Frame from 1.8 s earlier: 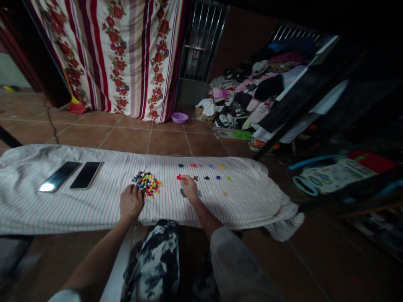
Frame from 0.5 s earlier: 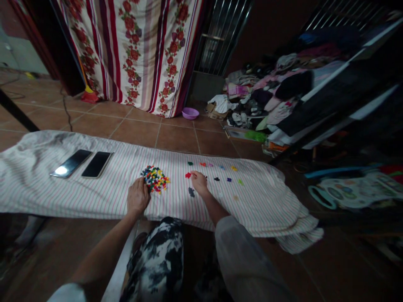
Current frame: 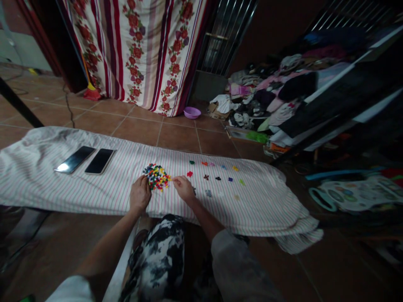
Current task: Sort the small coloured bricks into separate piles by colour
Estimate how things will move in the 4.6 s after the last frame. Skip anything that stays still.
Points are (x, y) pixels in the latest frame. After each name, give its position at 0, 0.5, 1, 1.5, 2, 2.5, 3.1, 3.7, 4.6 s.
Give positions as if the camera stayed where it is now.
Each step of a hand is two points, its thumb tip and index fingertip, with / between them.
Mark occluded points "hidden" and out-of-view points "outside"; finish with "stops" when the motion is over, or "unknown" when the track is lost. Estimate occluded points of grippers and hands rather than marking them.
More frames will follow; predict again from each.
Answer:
small pink brick: hidden (170, 185) (170, 187) (169, 188) (171, 188) (176, 188) (198, 170) hidden hidden
left hand: (147, 183)/(148, 178) (148, 183)/(149, 182) (148, 184)/(149, 182) (148, 184)/(149, 182) (148, 185)/(150, 183) (148, 186)/(150, 183) (149, 187)/(150, 184) stops
right hand: (176, 182)/(172, 181) (170, 186)/(166, 183) (169, 188)/(167, 185) (166, 188)/(167, 187) (169, 188)/(167, 186) (173, 187)/(173, 184) (197, 170)/(195, 168) (209, 169)/(206, 165) (203, 164)/(202, 164)

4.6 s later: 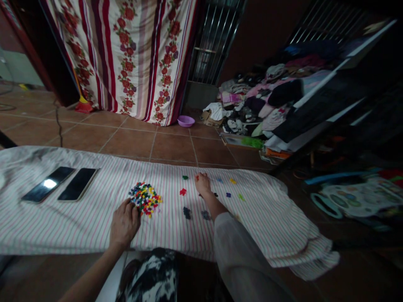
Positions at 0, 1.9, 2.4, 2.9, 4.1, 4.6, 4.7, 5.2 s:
small pink brick: hidden hidden hidden hidden (158, 212) (159, 208) (160, 208) (163, 204)
right hand: (197, 178)/(196, 178) (212, 180)/(209, 177) (207, 179)/(204, 179) (208, 179)/(203, 177) (159, 212)/(157, 212) (162, 212)/(157, 211) (162, 211)/(157, 210) (167, 208)/(162, 206)

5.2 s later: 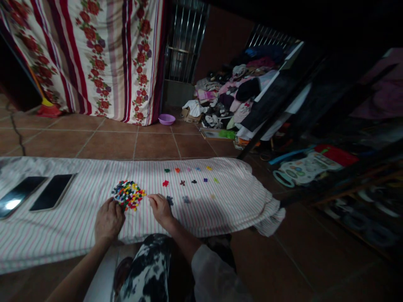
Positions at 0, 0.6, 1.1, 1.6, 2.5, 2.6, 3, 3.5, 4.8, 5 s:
small pink brick: (147, 196) (188, 172) (192, 172) (192, 171) (191, 170) hidden hidden hidden hidden hidden
small pink brick: hidden hidden hidden hidden hidden hidden hidden hidden (143, 199) (152, 198)
left hand: (120, 210)/(122, 208) (121, 209)/(122, 208) (122, 208)/(121, 207) (121, 208)/(121, 207) (120, 208)/(122, 205) (120, 208)/(122, 206) (120, 207)/(121, 204) (120, 207)/(122, 203) (131, 210)/(133, 197) (128, 209)/(130, 196)
right hand: (151, 199)/(147, 199) (189, 176)/(185, 173) (193, 173)/(189, 171) (193, 173)/(189, 170) (192, 174)/(188, 170) (193, 173)/(189, 170) (171, 179)/(166, 176) (141, 204)/(136, 201) (144, 203)/(142, 200) (150, 202)/(146, 198)

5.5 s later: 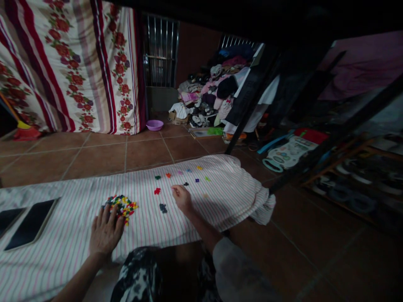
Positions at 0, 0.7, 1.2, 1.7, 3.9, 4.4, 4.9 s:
small pink brick: (173, 188) (181, 172) (181, 173) (181, 172) hidden hidden hidden
right hand: (174, 191)/(170, 189) (184, 173)/(180, 172) (185, 174)/(179, 172) (185, 174)/(180, 171) (146, 223)/(140, 223) stops

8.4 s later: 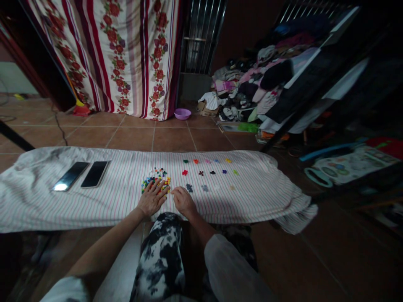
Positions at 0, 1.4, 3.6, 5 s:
left hand: (165, 198)/(170, 188) (147, 193)/(148, 181) (147, 205)/(136, 193) (145, 199)/(143, 185)
right hand: (175, 195)/(170, 195) (177, 196)/(170, 195) (165, 201)/(162, 200) (152, 197)/(148, 195)

